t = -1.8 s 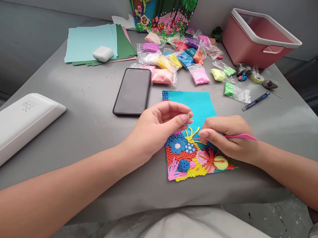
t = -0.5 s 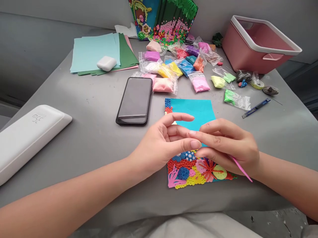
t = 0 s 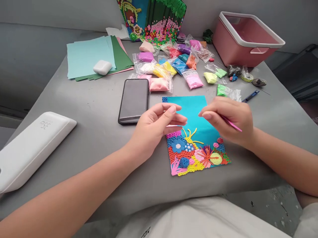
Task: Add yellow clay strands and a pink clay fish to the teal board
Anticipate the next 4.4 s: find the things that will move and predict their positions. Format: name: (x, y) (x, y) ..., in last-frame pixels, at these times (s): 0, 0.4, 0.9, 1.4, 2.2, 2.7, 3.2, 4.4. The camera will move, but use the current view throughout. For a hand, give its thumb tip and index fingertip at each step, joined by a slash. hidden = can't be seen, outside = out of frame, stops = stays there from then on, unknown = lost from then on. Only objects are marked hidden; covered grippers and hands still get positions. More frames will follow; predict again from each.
pink sculpting tool: (229, 122) (225, 113) (232, 119) (229, 94) (248, 52) hidden hidden (215, 4)
black smartphone: (134, 101) (134, 101) (134, 101) (133, 98) (132, 91) (132, 102) stops
zip bag of yellow clay: (169, 67) (169, 67) (169, 67) (169, 67) (169, 67) (166, 67) (170, 67) (165, 43)
small piece of yellow clay: (186, 117) (187, 114) (202, 104) (206, 86) hidden hidden hidden hidden
left hand: (180, 106)/(180, 112) (186, 106)/(182, 110) (163, 83)/(154, 84) unknown
right hand: (202, 116)/(199, 122) (183, 120)/(187, 123) (199, 109)/(193, 111) (203, 89)/(199, 88) (220, 52)/(213, 51) (160, 75)/(171, 77) (163, 73)/(172, 74) (166, 27)/(169, 41)

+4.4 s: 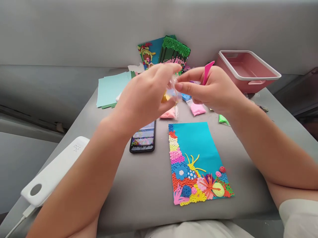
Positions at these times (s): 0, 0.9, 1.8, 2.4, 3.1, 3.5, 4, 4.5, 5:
pink sculpting tool: (206, 75) (204, 85) (201, 87) (209, 80) (202, 88) (202, 89) (200, 93) (188, 101) (216, 82)
zip bag of yellow clay: (171, 91) (179, 87) (175, 91) (174, 90) (170, 95) (169, 98) (169, 98) (169, 98) (168, 96)
left hand: (176, 99)/(180, 75) (189, 90)/(176, 100) (180, 95)/(174, 100) (186, 109)/(178, 80) (178, 104)/(173, 86) (179, 107)/(168, 91) (185, 104)/(172, 92) (181, 109)/(173, 91) (183, 91)/(174, 81)
right hand: (172, 88)/(174, 93) (167, 100)/(184, 102) (174, 99)/(180, 101) (170, 90)/(180, 95) (175, 92)/(180, 98) (173, 94)/(170, 92) (170, 95)/(173, 101) (162, 112)/(171, 113) (175, 95)/(175, 92)

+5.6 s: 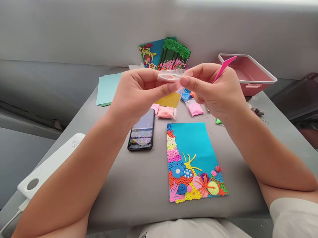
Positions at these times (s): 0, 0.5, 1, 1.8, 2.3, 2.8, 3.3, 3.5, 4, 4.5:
pink sculpting tool: hidden (216, 78) (215, 80) (210, 87) (214, 113) (222, 128) stops
zip bag of yellow clay: (169, 91) (172, 89) (173, 91) (177, 99) (177, 92) stops
zip bag of light pink clay: (155, 108) (155, 108) (155, 108) (155, 108) (155, 108) (155, 107) (147, 101) (145, 84) (185, 84) (181, 86)
left hand: (181, 86)/(177, 86) (170, 77)/(166, 74) (172, 76)/(168, 80) (184, 87)/(174, 91) (165, 96)/(156, 86) (156, 110)/(144, 102) (148, 101)/(140, 100) (148, 84)/(138, 85) (178, 78)/(172, 81) (179, 87)/(176, 80)
right hand: (179, 77)/(184, 81) (177, 77)/(182, 82) (179, 75)/(183, 84) (172, 83)/(181, 91) (211, 113)/(219, 121) (206, 105)/(208, 111) (184, 86)/(189, 97) (184, 84)/(189, 91) (179, 74)/(183, 81) (180, 76)/(186, 73)

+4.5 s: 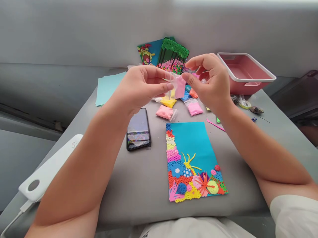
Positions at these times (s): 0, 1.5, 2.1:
zip bag of light pink clay: (176, 86) (175, 91) (176, 78)
left hand: (177, 86)/(174, 80) (186, 90)/(173, 83) (181, 81)/(169, 89)
right hand: (177, 76)/(184, 73) (177, 87)/(178, 92) (177, 80)/(183, 90)

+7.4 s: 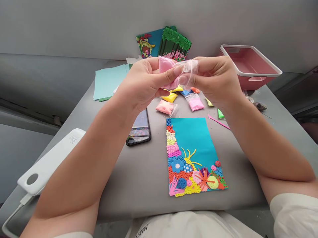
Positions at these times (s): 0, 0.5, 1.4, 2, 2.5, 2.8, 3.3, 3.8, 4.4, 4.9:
zip bag of light pink clay: (177, 73) (174, 73) (174, 72) (177, 71) (175, 69) (175, 72) (169, 71) (174, 79) (175, 80) (171, 72)
left hand: (187, 70)/(179, 71) (186, 75)/(180, 72) (188, 77)/(176, 70) (185, 78)/(181, 71) (183, 78)/(181, 63) (188, 66)/(178, 71) (186, 72)/(173, 66) (194, 84)/(184, 79) (187, 73)/(179, 74) (173, 66)/(170, 67)

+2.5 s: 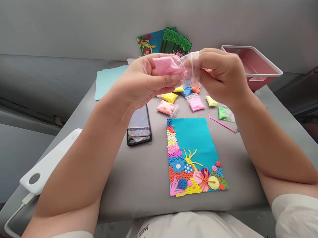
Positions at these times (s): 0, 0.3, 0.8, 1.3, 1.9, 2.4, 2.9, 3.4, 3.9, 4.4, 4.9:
zip bag of light pink clay: (175, 69) (175, 72) (169, 71) (174, 79) (175, 80) (171, 72) (172, 71) (173, 66) (175, 69) (175, 77) (177, 72)
small piece of pink clay: hidden hidden hidden hidden hidden (217, 46) (210, 53) (208, 59) (207, 64) (206, 69) (208, 65)
left hand: (183, 78)/(181, 63) (188, 66)/(178, 71) (186, 71)/(173, 66) (194, 84)/(184, 79) (187, 72)/(179, 74) (173, 66)/(171, 67) (172, 64)/(167, 70) (174, 61)/(162, 64) (180, 64)/(174, 56) (180, 69)/(172, 69) (179, 58)/(167, 64)
right hand: (188, 69)/(197, 84) (180, 77)/(206, 84) (180, 86)/(186, 91) (176, 88)/(185, 88) (175, 83)/(185, 84) (199, 45)/(202, 54) (198, 44)/(198, 49) (192, 52)/(185, 63) (182, 62)/(190, 73) (182, 70)/(189, 73) (186, 61)/(189, 69)

